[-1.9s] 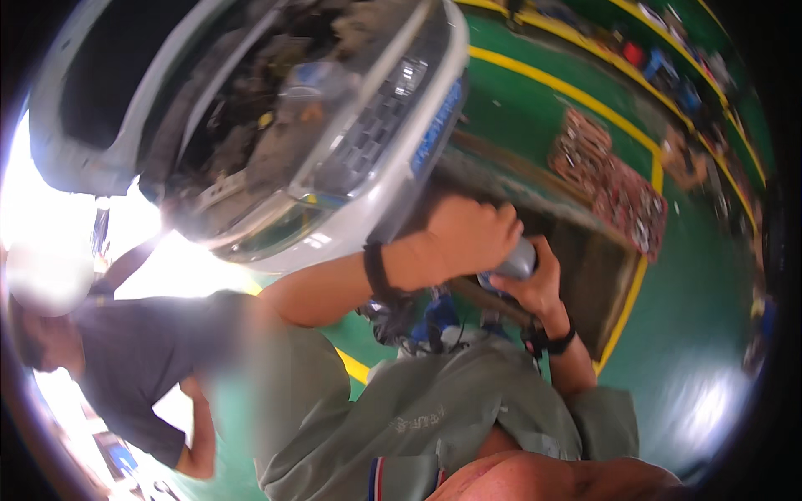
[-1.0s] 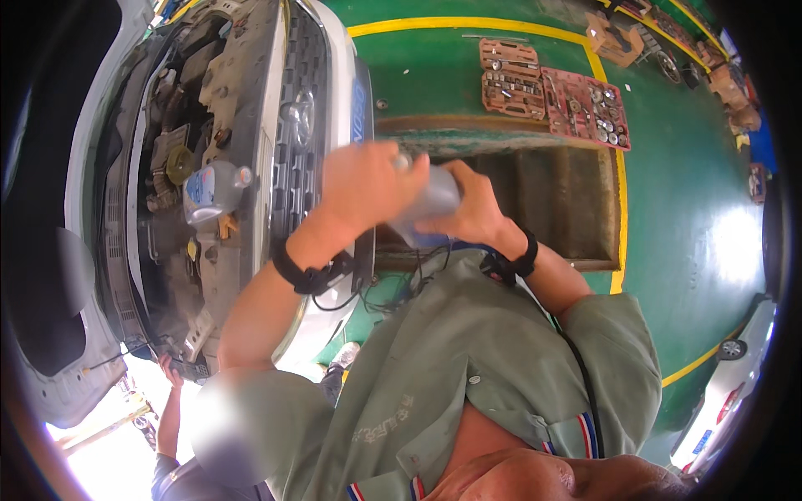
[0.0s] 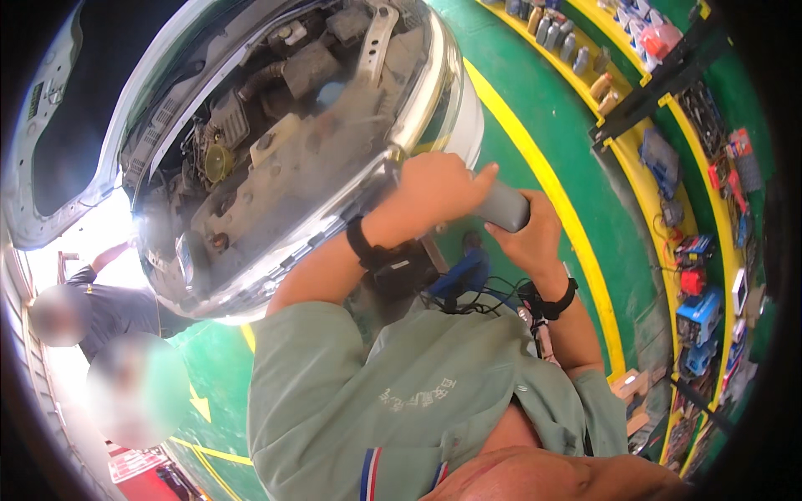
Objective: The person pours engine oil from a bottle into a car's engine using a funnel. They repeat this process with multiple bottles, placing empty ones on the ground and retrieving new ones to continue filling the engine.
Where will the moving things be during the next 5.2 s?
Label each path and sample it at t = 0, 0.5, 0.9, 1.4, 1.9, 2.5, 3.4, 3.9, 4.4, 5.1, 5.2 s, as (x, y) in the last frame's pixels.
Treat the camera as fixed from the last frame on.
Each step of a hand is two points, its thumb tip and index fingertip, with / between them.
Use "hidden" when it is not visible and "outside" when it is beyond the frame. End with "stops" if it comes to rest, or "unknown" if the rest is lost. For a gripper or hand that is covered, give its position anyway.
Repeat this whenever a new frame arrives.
grey oil bottle with blue label: (500, 205) (456, 114) (313, 100) (275, 136) (277, 154) (299, 160) (297, 161) (301, 151) stops
scissors with red and grey handles: hidden (328, 110) hidden hidden hidden (334, 130) (276, 57) (208, 100) (227, 110) (243, 97) (252, 99)
left hand: (495, 178)/(454, 191) (429, 119)/(416, 95) (287, 106)/(285, 75) (246, 121)/(236, 117) (234, 108)/(224, 144) (248, 216)/(239, 219) (293, 160)/(244, 158) (292, 136)/(253, 142) (294, 136)/(252, 143) (290, 134)/(257, 138) (292, 137)/(259, 136)
right hand: (494, 224)/(517, 195) (462, 149)/(461, 100) (337, 138)/(324, 94) (282, 166)/(275, 127) (285, 172)/(283, 134) (351, 125)/(346, 109) (266, 35)/(271, 36) (190, 48)/(207, 64) (218, 65)/(226, 80) (261, 42)/(258, 61) (279, 44)/(272, 62)

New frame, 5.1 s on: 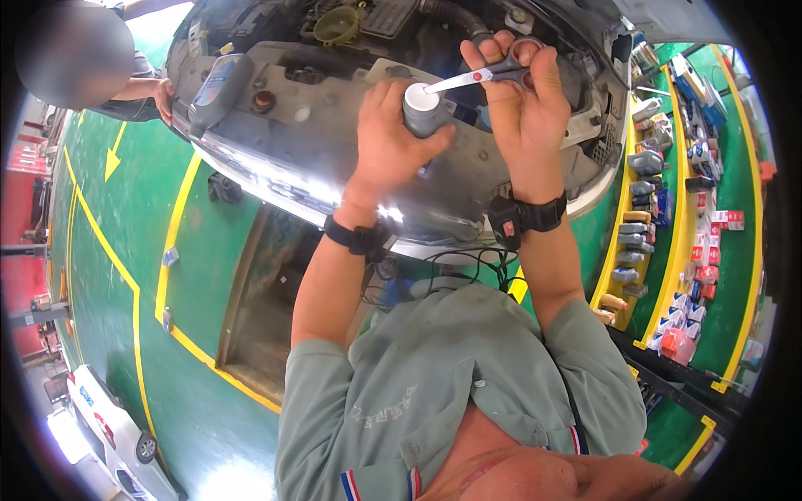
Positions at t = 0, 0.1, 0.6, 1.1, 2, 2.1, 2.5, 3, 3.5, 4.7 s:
grey oil bottle with blue label: (426, 125) (426, 129) (428, 127) (425, 123) (429, 125) (425, 125) (422, 126) (415, 122) (394, 122) (425, 122)
scissors with red and grey handles: (482, 75) (485, 91) (496, 110) (496, 103) (492, 97) (487, 94) (482, 78) (503, 80) (484, 166) hidden
left hand: (447, 128)/(420, 90) (445, 132)/(424, 93) (445, 126)/(428, 90) (445, 126)/(428, 89) (449, 126)/(430, 91) (447, 125)/(428, 90) (442, 126)/(425, 90) (439, 123)/(426, 91) (432, 120)/(415, 89) (445, 123)/(421, 93)
right hand: (556, 59)/(532, 65) (562, 84)/(538, 86) (543, 120)/(534, 112) (509, 103)/(506, 99) (507, 84)/(503, 81) (501, 82)/(496, 81) (496, 64)/(493, 62) (523, 81)/(514, 78) (487, 184)/(487, 171) (431, 122)/(419, 96)

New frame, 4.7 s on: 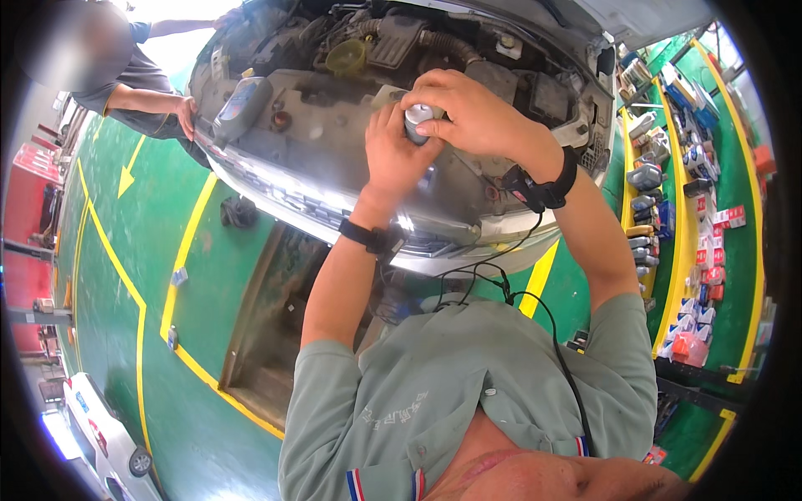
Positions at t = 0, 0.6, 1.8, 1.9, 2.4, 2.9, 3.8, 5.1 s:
grey oil bottle with blue label: (422, 138) (419, 137) (416, 133) (416, 135) (411, 144) (405, 140) (420, 101) (409, 29)
white foil bottle seal: (419, 113) (414, 116) (427, 91) (425, 93) (596, 95) hidden hidden hidden
left hand: (437, 132)/(416, 107) (439, 131)/(415, 112) (435, 128)/(416, 111) (436, 129)/(416, 112) (434, 131)/(416, 114) (424, 128)/(414, 115) (441, 7)/(445, 10) (340, 79)/(328, 69)
right hand: (423, 127)/(412, 106) (416, 113)/(414, 107) (426, 80)/(419, 86) (426, 80)/(419, 85) (612, 93)/(600, 82) (610, 306)/(613, 308) (444, 159)/(407, 63) (400, 46)/(429, 1)

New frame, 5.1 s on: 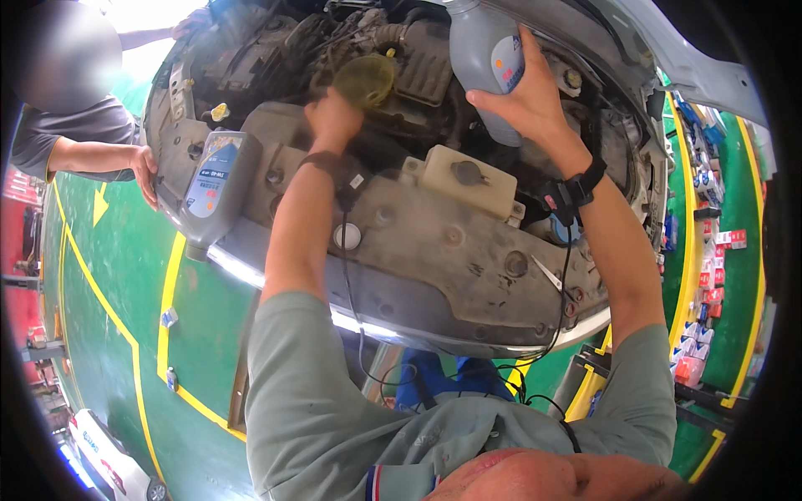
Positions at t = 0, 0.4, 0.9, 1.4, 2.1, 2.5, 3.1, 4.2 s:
grey oil bottle with blue label: (487, 65) (442, 68) (440, 75) (439, 69) (442, 53) (445, 52) (451, 44) (464, 36)
right hand: (474, 93)/(519, 25) (441, 94)/(460, 27) (443, 100)/(445, 37) (446, 94)/(446, 32) (453, 87)/(457, 20) (456, 86)/(462, 17) (463, 72)/outside (479, 49)/outside

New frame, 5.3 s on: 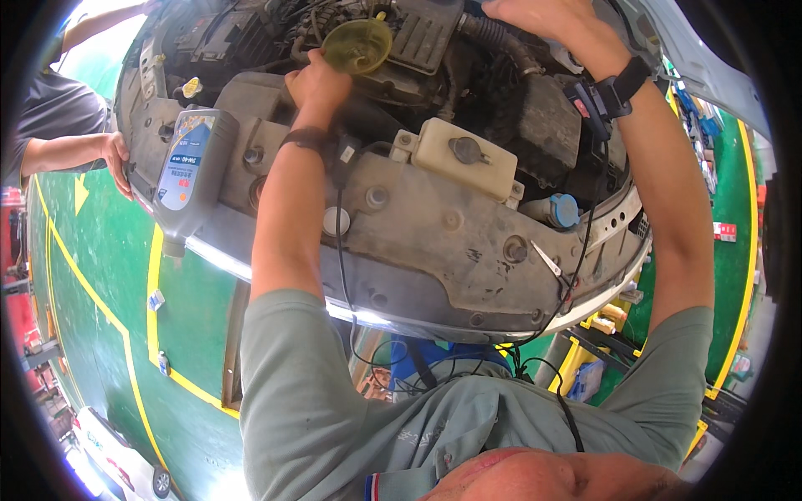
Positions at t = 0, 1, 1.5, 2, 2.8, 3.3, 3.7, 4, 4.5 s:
right hand: (498, 4)/outside outside outside outside outside stops

